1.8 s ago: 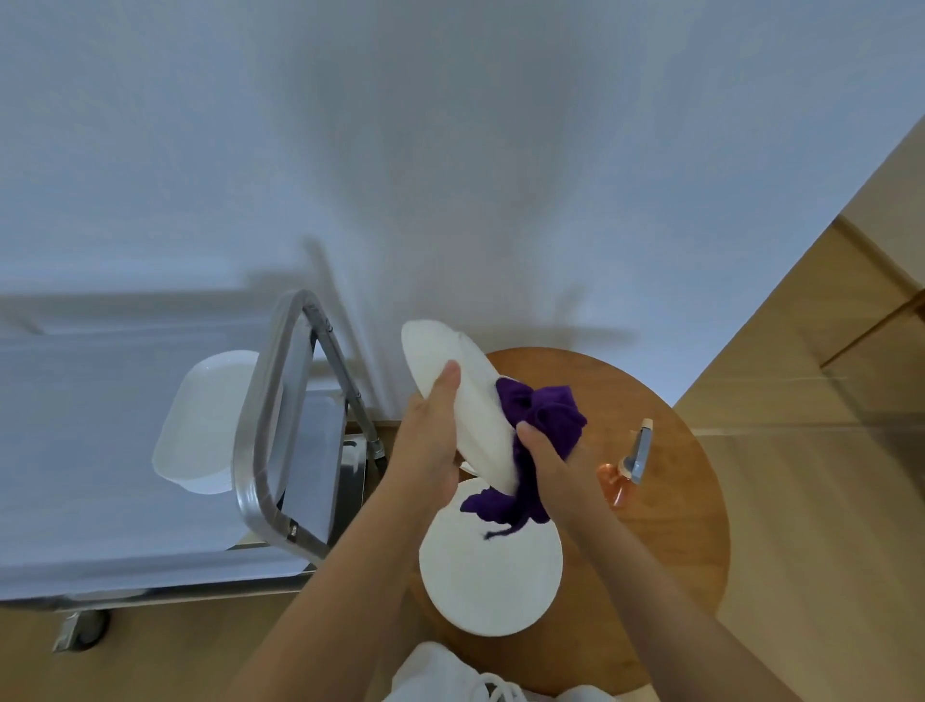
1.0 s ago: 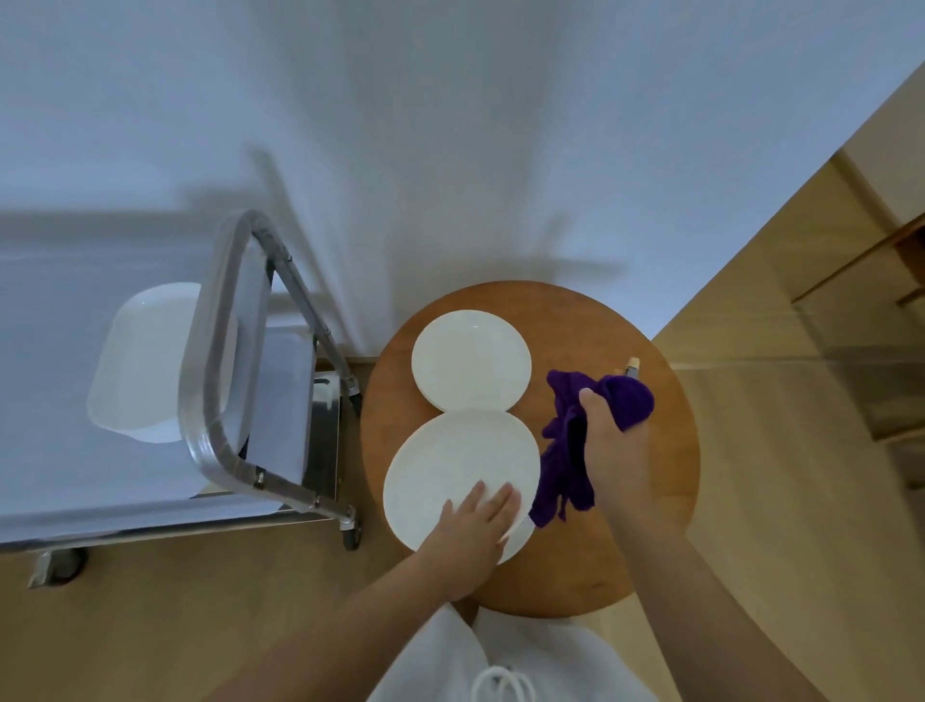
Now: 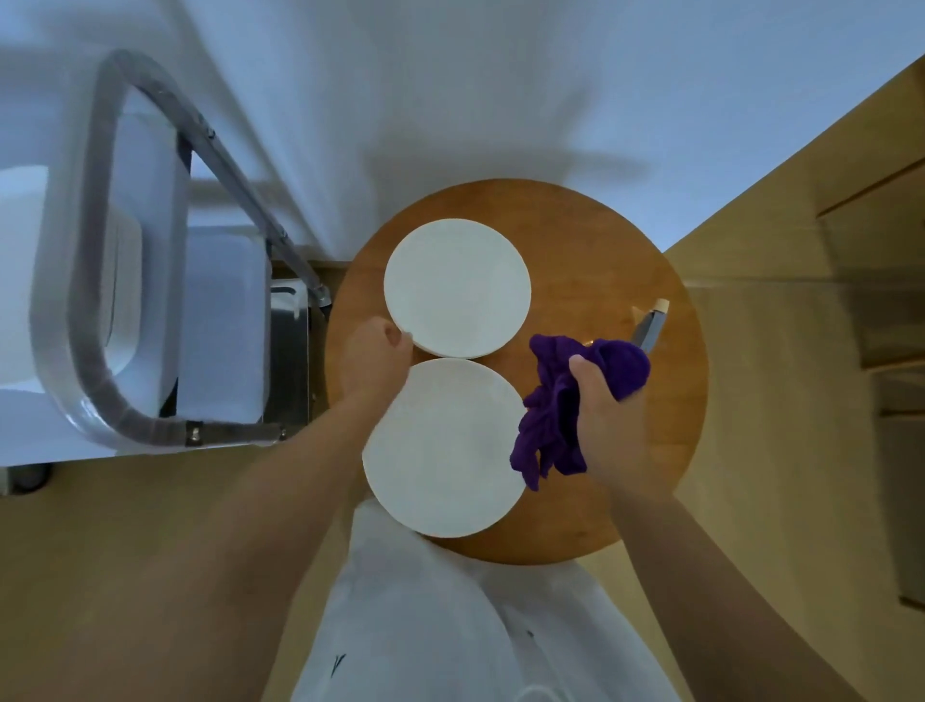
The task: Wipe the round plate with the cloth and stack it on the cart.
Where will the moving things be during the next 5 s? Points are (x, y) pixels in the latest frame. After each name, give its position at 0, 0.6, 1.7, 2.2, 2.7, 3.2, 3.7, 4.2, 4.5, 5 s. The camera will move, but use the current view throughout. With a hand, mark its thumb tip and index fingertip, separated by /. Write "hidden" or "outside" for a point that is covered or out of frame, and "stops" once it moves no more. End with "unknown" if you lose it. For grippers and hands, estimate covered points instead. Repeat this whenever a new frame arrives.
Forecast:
purple cloth: (568, 398) (529, 383) (573, 399) (469, 335) (478, 379) (480, 354) (464, 338) (511, 378) (589, 555) (559, 496)
round white plate: (457, 288) (457, 285) (503, 389) (506, 351) (482, 315) (478, 268) (475, 289) (400, 324) (477, 308) (445, 353)
left hand: (407, 329)/(407, 340) (400, 308)/(392, 319) (397, 339)/(417, 340) (378, 307)/(420, 310) (369, 196)/(386, 214) (331, 179)/(360, 216) (352, 264)/(365, 261) (245, 159)/(352, 241) (368, 352)/(391, 278) (304, 329)/(362, 290)
right hand: (570, 357)/(576, 364) (527, 344)/(540, 353) (539, 355)/(560, 354) (383, 337)/(384, 289) (454, 455)/(453, 431) (452, 422)/(456, 405) (439, 422)/(439, 428) (471, 444)/(488, 440) (564, 444)/(554, 292) (606, 311)/(550, 343)

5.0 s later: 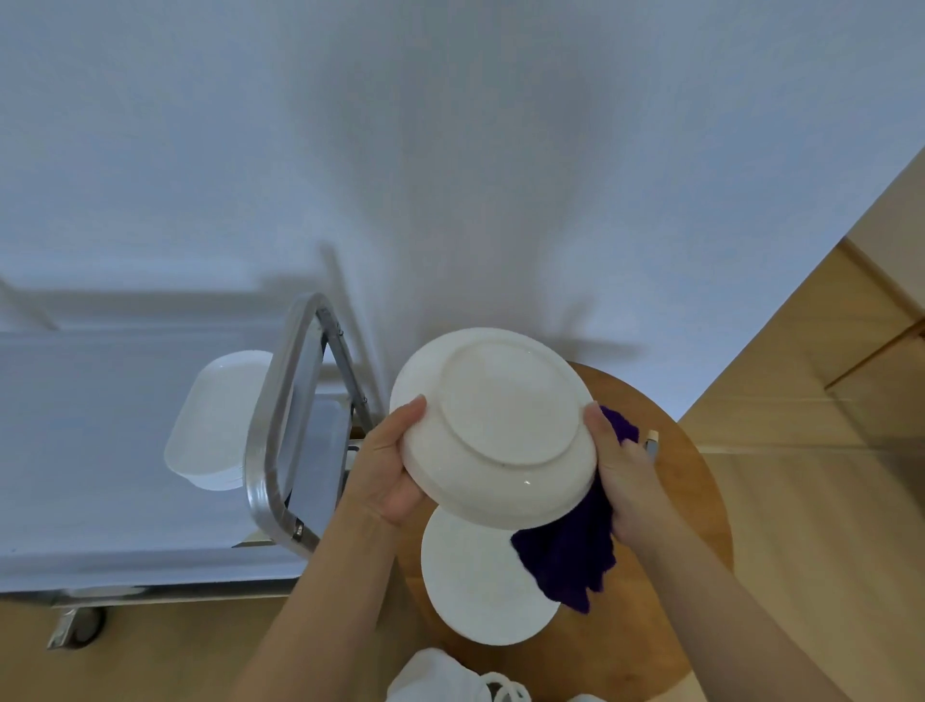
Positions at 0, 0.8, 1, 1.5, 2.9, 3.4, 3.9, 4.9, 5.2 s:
purple cloth: (572, 533) (572, 374) (581, 400) (577, 417) (580, 467) (608, 484) (573, 384) (501, 495) (562, 551)
round white plate: (494, 427) (502, 455) (483, 432) (494, 399) (519, 415) (502, 448) (487, 423) (465, 463) (481, 528)
left hand: (431, 400)/(456, 386) (525, 471)/(527, 428) (453, 415)/(466, 388) (494, 371)/(490, 351) (571, 486)/(563, 410) (425, 403)/(438, 402) (425, 383)/(445, 383) (409, 410)/(439, 423) (432, 467)/(433, 476)
right hand: (579, 400)/(558, 434) (554, 346)/(546, 372) (560, 373)/(548, 400) (550, 400)/(549, 409) (538, 376)/(535, 395) (577, 427)/(578, 434) (627, 326)/(562, 346) (490, 506)/(480, 493) (561, 516)/(571, 531)

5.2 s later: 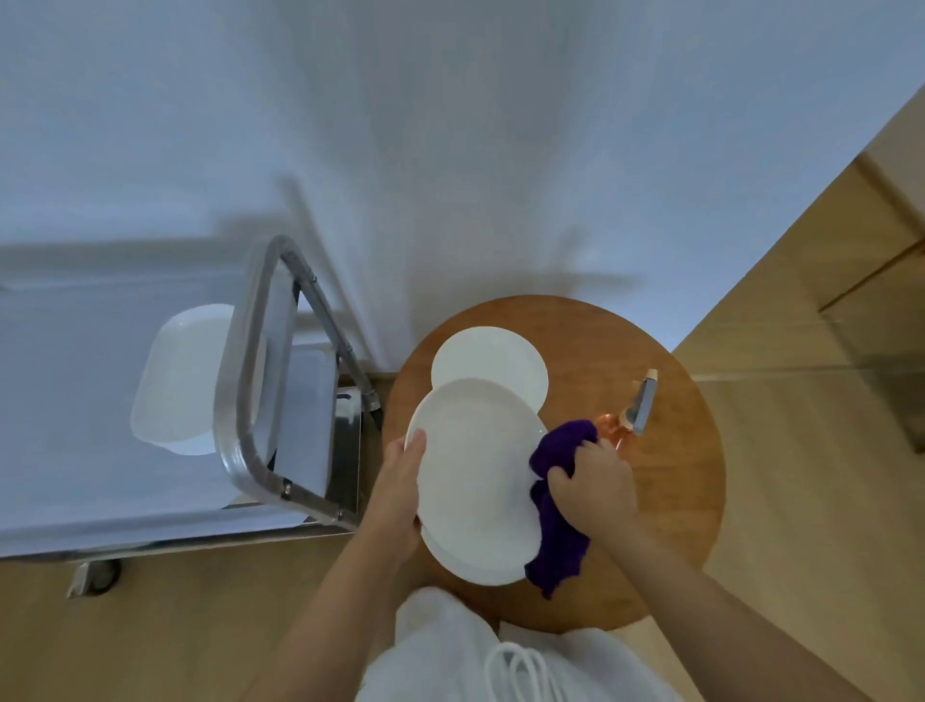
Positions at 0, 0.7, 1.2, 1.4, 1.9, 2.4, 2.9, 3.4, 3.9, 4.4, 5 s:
purple cloth: (558, 499) (592, 461) (554, 470) (543, 465) (529, 468) (534, 465) (554, 420) (483, 408) (495, 361) (515, 404) (500, 354)
round white plate: (476, 476) (488, 508) (487, 517) stops
round white plate: (490, 366) (490, 366) (490, 366) (490, 366) (485, 366) (479, 361) (467, 349) (496, 385) (516, 419) (479, 373) (511, 381)
left hand: (419, 423)/(422, 430) (427, 471)/(435, 487) (435, 476)/(403, 469) (434, 421)/(425, 435) (453, 406)/(447, 415) (445, 394)/(447, 396) (442, 386)/(432, 358) (412, 368)/(448, 374) (427, 365)/(447, 369) (401, 333)/(426, 335) (423, 337)/(455, 337)
right hand: (557, 464)/(567, 481) (613, 445)/(614, 453) (568, 453)/(569, 446) (558, 450)/(560, 445) (538, 460)/(539, 449) (541, 458)/(542, 447) (562, 399)/(563, 378) (459, 446)/(458, 458) (448, 393)/(443, 373) (472, 433)/(476, 402) (429, 365)/(427, 363)

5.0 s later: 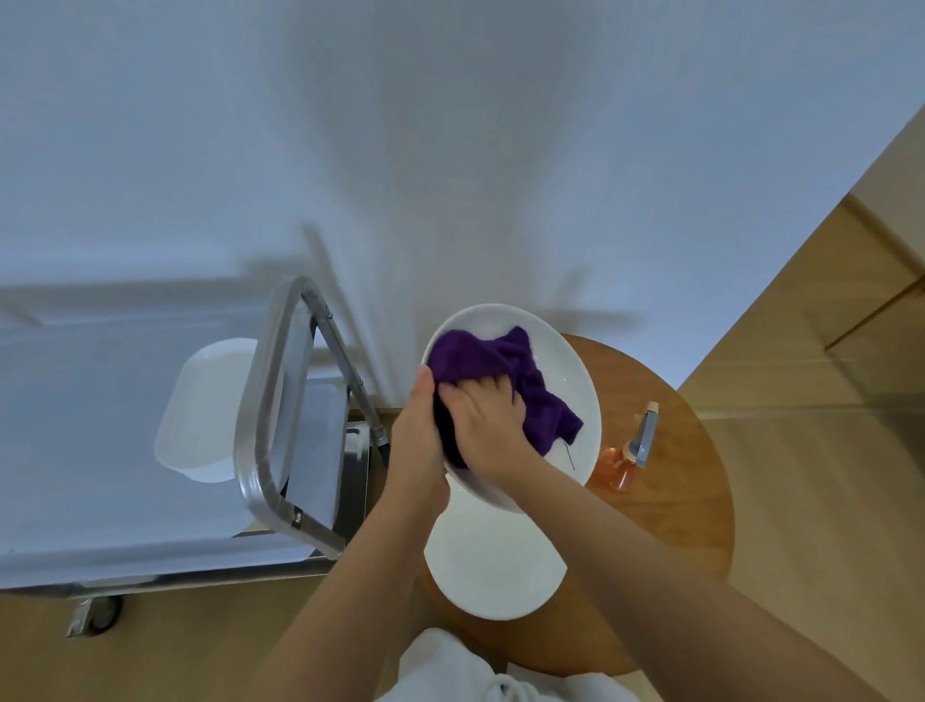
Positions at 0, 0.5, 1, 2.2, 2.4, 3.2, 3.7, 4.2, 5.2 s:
purple cloth: (503, 384) (523, 445) (495, 438) (580, 420) (587, 442) (515, 350) (563, 404) (573, 387) (537, 437)
round white plate: (512, 405) (474, 408) (497, 391) (497, 376) (489, 382) (451, 416) (474, 377) (477, 400) (487, 375)
left hand: (432, 366)/(461, 367) (412, 325)/(436, 341) (420, 337)/(438, 332) (432, 358)/(418, 368) (420, 369)/(440, 365) (494, 400)/(492, 384) (479, 390)/(477, 328) (400, 307)/(458, 313) (527, 377)/(543, 360)
right hand: (437, 393)/(435, 391) (509, 519)/(486, 481) (449, 510)/(450, 451) (543, 373)/(538, 332) (564, 374)/(545, 352) (488, 366)/(483, 355) (563, 321)/(549, 324) (543, 341)/(555, 366) (515, 326)/(493, 340)

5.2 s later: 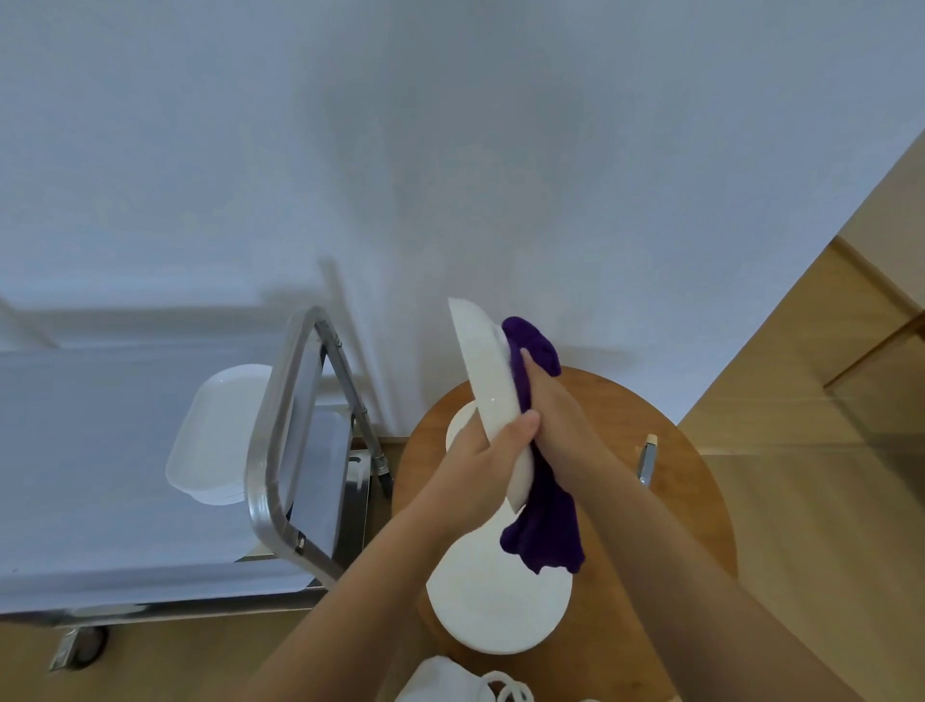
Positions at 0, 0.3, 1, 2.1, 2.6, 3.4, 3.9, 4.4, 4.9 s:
purple cloth: (539, 463) (543, 450) (538, 501) (597, 517) (591, 526) (545, 494) (544, 480) (548, 415) (538, 450)
round white plate: (493, 402) (498, 415) (487, 417) (487, 556) (498, 582) stops
round white plate: (461, 427) (461, 427) (461, 427) (461, 427) (461, 427) (497, 390) (499, 382) (492, 352) (508, 379)
left hand: (530, 405)/(545, 389) (527, 412)/(538, 392) (548, 491)/(550, 409) (425, 539)/(431, 549) (438, 541)/(414, 528) (464, 464)/(461, 474) (451, 426)/(453, 442) (445, 389)/(462, 396) (480, 409)/(486, 408)
right hand: (519, 357)/(499, 370) (512, 355)/(490, 375) (513, 408)/(505, 417) (604, 465)/(611, 472) (592, 481)/(597, 485) (567, 446)/(548, 464) (560, 434)/(548, 452) (567, 378)/(555, 392) (522, 396)/(535, 369)

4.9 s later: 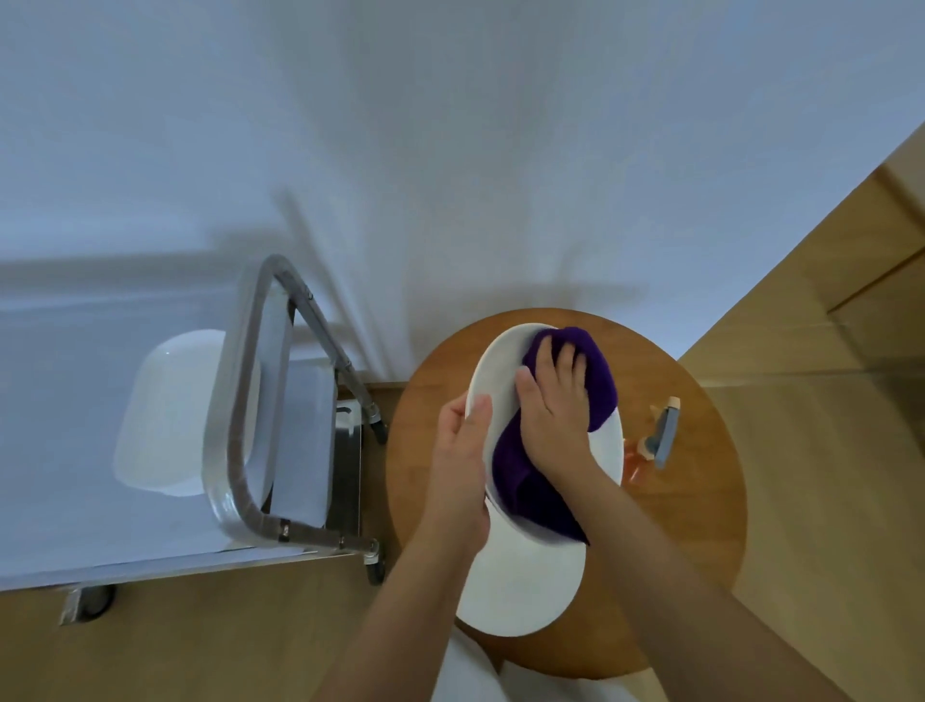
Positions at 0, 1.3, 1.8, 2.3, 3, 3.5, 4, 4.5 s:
purple cloth: (549, 431) (510, 475) (505, 496) (544, 484) (607, 527) (535, 392) (540, 471) (542, 480)
round white plate: (542, 431) (496, 428) (518, 451) (465, 504) (493, 529) (468, 607) (462, 577) (443, 459)
left hand: (483, 400)/(489, 391) (401, 366)/(422, 370) (443, 398)/(409, 366) (380, 343)/(415, 370) (376, 409)/(414, 390) (455, 424)/(462, 467) (434, 400)/(438, 447) (332, 335)/(387, 353)
right hand: (531, 368)/(545, 332) (489, 520)/(473, 471) (487, 502)/(474, 463) (534, 545)/(506, 508) (617, 383)/(617, 418) (496, 392)/(505, 324) (527, 359)/(519, 313) (545, 380)/(549, 350)

